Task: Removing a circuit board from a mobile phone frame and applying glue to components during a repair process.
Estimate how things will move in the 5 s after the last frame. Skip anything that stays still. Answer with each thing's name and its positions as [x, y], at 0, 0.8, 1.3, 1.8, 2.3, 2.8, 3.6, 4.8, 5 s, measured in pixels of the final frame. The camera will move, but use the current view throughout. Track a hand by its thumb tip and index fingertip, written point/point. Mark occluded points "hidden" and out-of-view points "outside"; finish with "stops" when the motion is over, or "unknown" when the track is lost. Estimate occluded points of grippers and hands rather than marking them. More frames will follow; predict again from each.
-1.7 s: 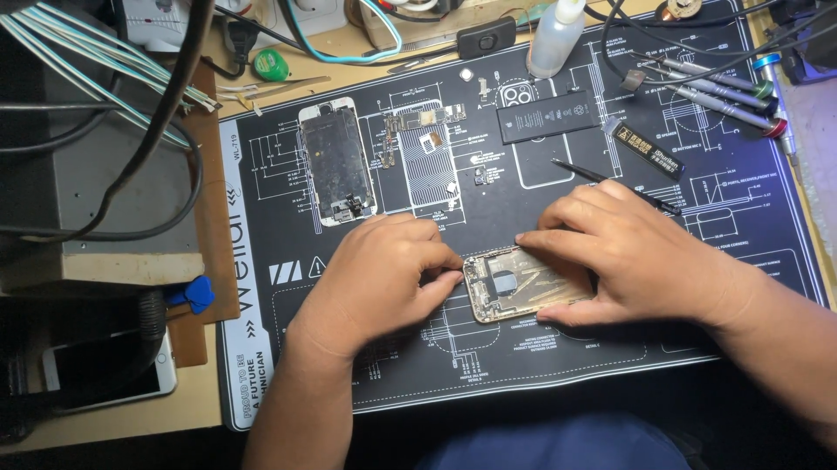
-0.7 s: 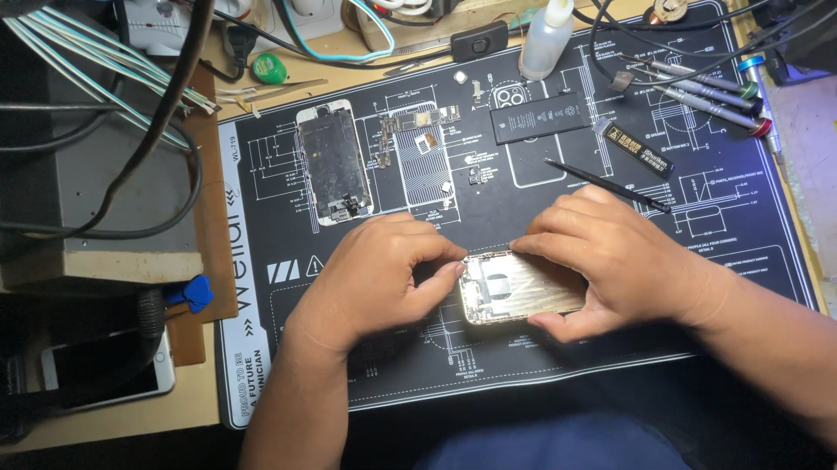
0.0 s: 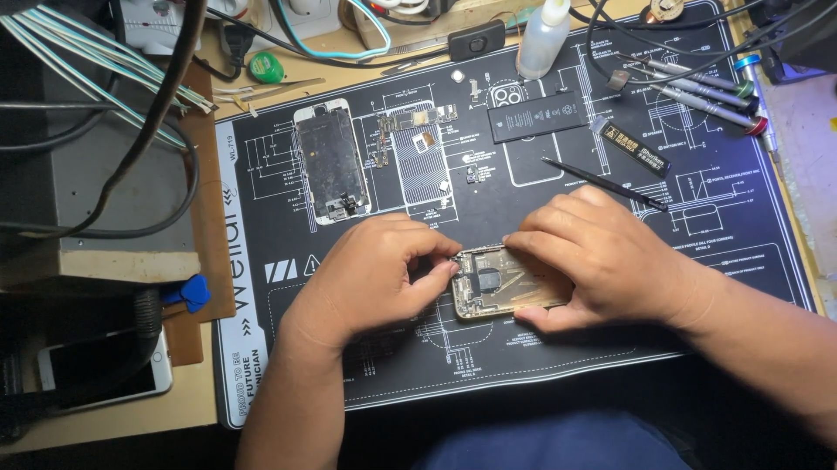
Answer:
translucent squeeze bottle: [541, 39] [541, 39] [541, 39] [551, 39] [580, 208] [563, 245] [562, 254] [633, 189] [631, 189]
left hand: [452, 265]/[461, 257] [449, 271]/[452, 266] [450, 312]/[458, 309] [456, 314]/[462, 309] [465, 308]/[466, 303] [469, 304]/[466, 300] [483, 341]/[486, 251] [477, 357]/[522, 210] [465, 369]/[543, 209]
right hand: [511, 315]/[511, 241] [527, 266]/[523, 218] [536, 93]/[568, 39] [538, 54]/[565, 16] [577, 214]/[547, 175] [559, 253]/[541, 225] [563, 263]/[541, 232] [613, 200]/[614, 161] [613, 198]/[612, 161]

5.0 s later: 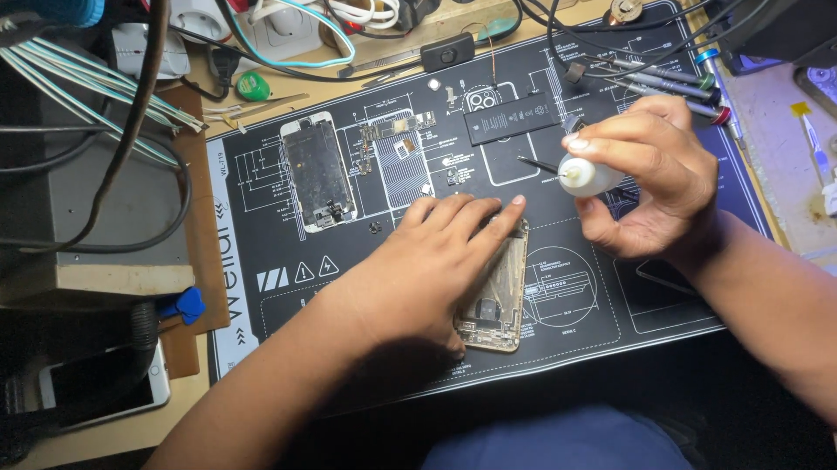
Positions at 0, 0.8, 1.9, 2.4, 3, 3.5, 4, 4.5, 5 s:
translucent squeeze bottle: [591, 175] [577, 195] [589, 243] [588, 239] [581, 238] [579, 239] stops
left hand: [455, 364]/[518, 203] [511, 369]/[491, 222] [525, 345]/[460, 273] [491, 331]/[456, 280] [483, 324]/[460, 259] [481, 319]/[448, 283] stops
right hand: [581, 187]/[576, 151] [574, 204]/[556, 172] [590, 258]/[578, 235] [592, 250]/[579, 236] [580, 252]/[566, 241] [580, 254]/[563, 244] [577, 255]/[561, 243] [575, 261]/[559, 245] [577, 263]/[557, 246]

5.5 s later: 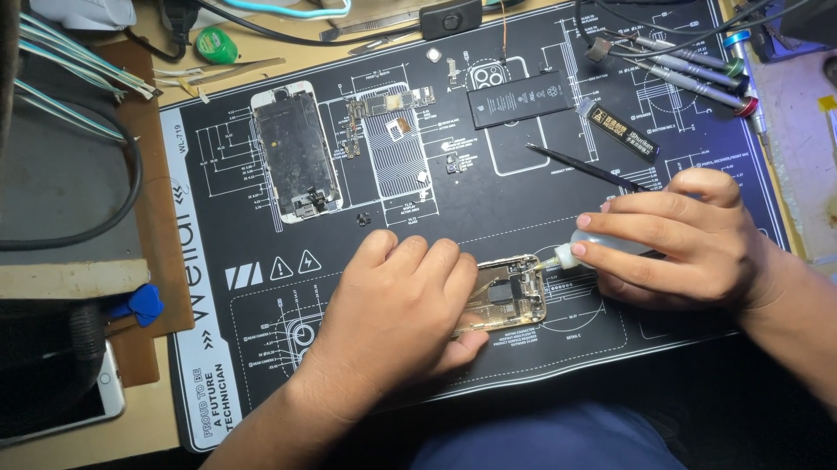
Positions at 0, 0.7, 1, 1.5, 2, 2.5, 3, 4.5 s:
translucent squeeze bottle: [598, 247] [590, 247] [586, 247] [586, 248] [591, 250] [657, 216] [666, 180] [672, 78]
left hand: [479, 320]/[443, 289] [478, 322]/[444, 287] [477, 324]/[444, 288] [478, 325]/[444, 288] [481, 323]/[445, 287] [481, 327]/[444, 283] [483, 329]/[447, 279] [481, 329]/[450, 267]
right hand: [599, 267]/[579, 247] [590, 271]/[570, 249] [586, 272]/[566, 251] [586, 270]/[568, 250] [590, 269]/[574, 250] [643, 238]/[655, 189] [654, 190]/[702, 149] [626, 146]/[641, 129]

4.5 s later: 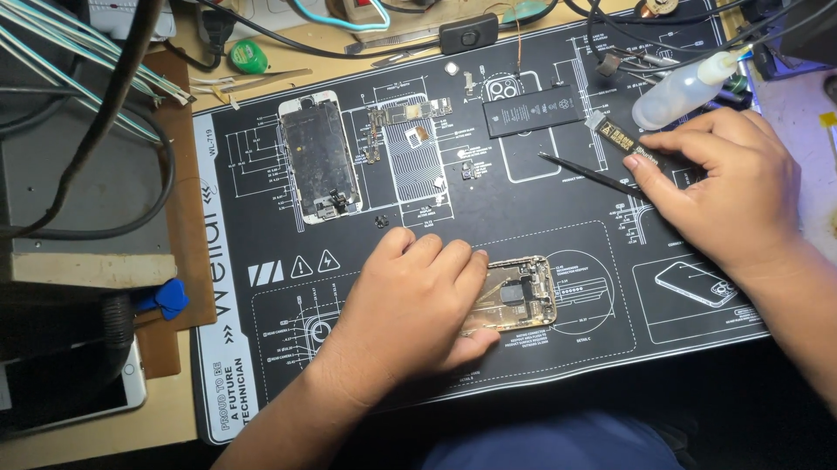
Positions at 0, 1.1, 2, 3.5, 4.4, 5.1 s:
gold phone rear frame: [497, 296] [497, 294] [496, 294] [497, 293] [497, 293] [519, 289]
flat black pry tool with gold lettering: [623, 141] [569, 262] [564, 261] [558, 261] stops
left hand: [495, 327]/[466, 267] [496, 328]/[467, 269] [494, 328]/[466, 269] [496, 330]/[472, 261] [495, 328]/[476, 255] [524, 306]/[510, 278]
right hand: [635, 157]/[649, 140] [573, 272]/[557, 250] [569, 269]/[549, 246] [560, 274]/[544, 250] stops

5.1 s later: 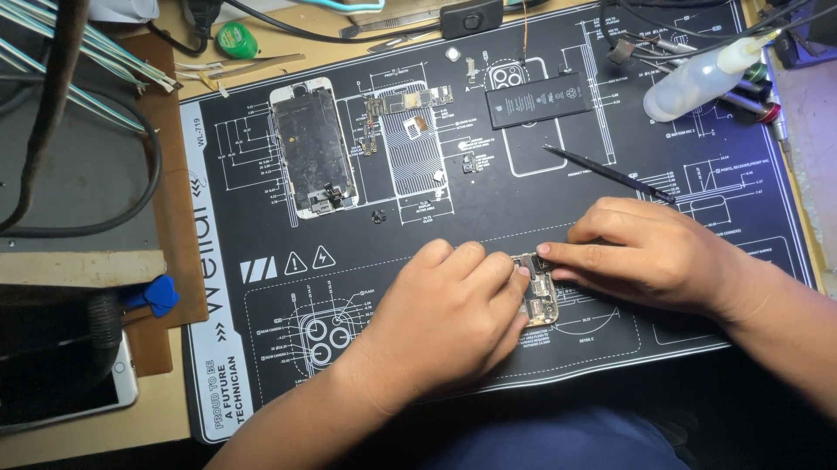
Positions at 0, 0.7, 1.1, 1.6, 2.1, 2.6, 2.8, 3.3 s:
gold phone rear frame: [521, 291] [499, 294] [498, 302] [502, 297] [464, 197] [477, 257] [478, 265] [479, 265]
flat black pry tool with gold lettering: [557, 264] [558, 263] [597, 258] [584, 241] [599, 191] [568, 275] [534, 294] [528, 299]
left hand: [526, 309]/[511, 279] [509, 300]/[485, 253] [481, 333]/[474, 277] [473, 308]/[509, 245] [463, 218]/[456, 172] [474, 252]/[475, 222] [475, 262]/[455, 250] [476, 263]/[448, 256]
right hand: [559, 274]/[541, 247] [563, 272]/[538, 248] [585, 280]/[591, 243] [543, 273]/[606, 258] [522, 228]/[590, 225] [571, 289]/[553, 256] [548, 301]/[521, 273] [539, 295]/[519, 283]

